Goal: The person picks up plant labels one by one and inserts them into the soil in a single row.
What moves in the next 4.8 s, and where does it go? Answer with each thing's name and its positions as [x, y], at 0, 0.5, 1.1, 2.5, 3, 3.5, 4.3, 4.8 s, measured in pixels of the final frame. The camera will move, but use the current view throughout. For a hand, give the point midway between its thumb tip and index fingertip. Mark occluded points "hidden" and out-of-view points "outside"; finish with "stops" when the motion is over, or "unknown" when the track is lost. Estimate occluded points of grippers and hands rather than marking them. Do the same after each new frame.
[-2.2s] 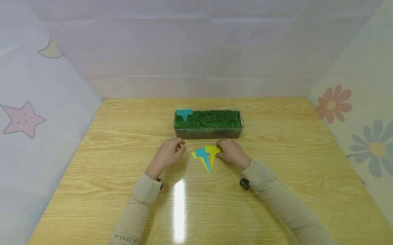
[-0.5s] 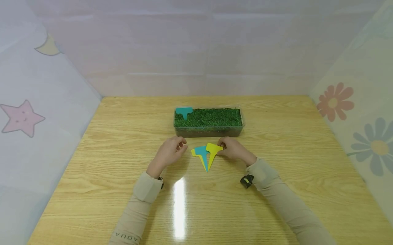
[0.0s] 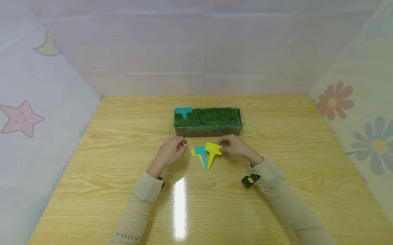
yellow T-shaped plant label: [212, 150] [213, 151] [211, 151] [210, 152] [210, 151] [209, 145] [204, 125] [201, 114]
right hand: [222, 148] [223, 148] [221, 149] [219, 150] [220, 149] [224, 152] [226, 156] [227, 155]

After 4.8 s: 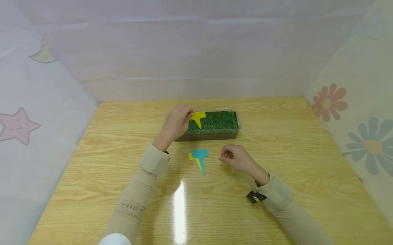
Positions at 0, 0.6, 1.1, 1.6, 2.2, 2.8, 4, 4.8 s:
left hand: [196, 113] [196, 108] [199, 109] [199, 111] [201, 113] [201, 112] [187, 128] [183, 141]

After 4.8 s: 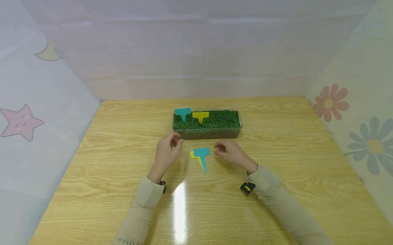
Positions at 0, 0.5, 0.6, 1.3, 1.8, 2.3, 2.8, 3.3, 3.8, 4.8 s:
left hand: [185, 139] [188, 141] [188, 141] [189, 141] [189, 141] [190, 140] [190, 141] [194, 143] [202, 150] [204, 147]
right hand: [218, 150] [212, 150] [212, 150] [209, 153] [210, 154] [209, 154] [211, 154] [210, 152] [212, 151] [212, 146]

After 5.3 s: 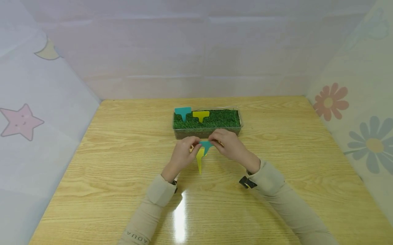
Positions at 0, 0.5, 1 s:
blue T-shaped plant label: [207, 146] [210, 141] [213, 130]
left hand: [206, 145] [200, 143] [190, 137]
right hand: [213, 142] [218, 138] [221, 127]

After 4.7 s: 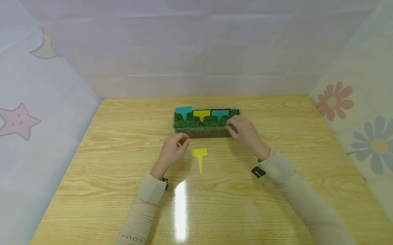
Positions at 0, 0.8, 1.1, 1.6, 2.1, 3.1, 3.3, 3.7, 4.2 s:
left hand: [193, 141] [198, 148] [199, 153] [199, 156] [201, 157] [199, 154] stops
right hand: [230, 127] [233, 138] [232, 140] [233, 141] [232, 142] [232, 145] stops

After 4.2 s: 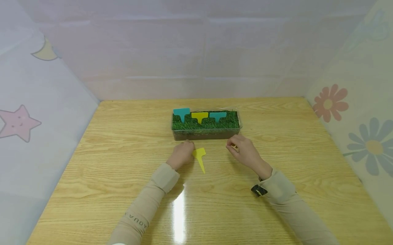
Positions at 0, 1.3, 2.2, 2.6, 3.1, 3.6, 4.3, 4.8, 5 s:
yellow T-shaped plant label: [199, 155] [204, 154] [209, 154] [209, 152] [210, 151] [216, 145] [234, 125] [237, 116] [235, 115]
left hand: [196, 156] [202, 153] [208, 153] [210, 152] [211, 151] [201, 144] [191, 141] stops
right hand: [231, 148] [232, 148] [224, 148] [218, 149] [218, 149] [226, 143] [246, 123] [247, 113] [244, 113]

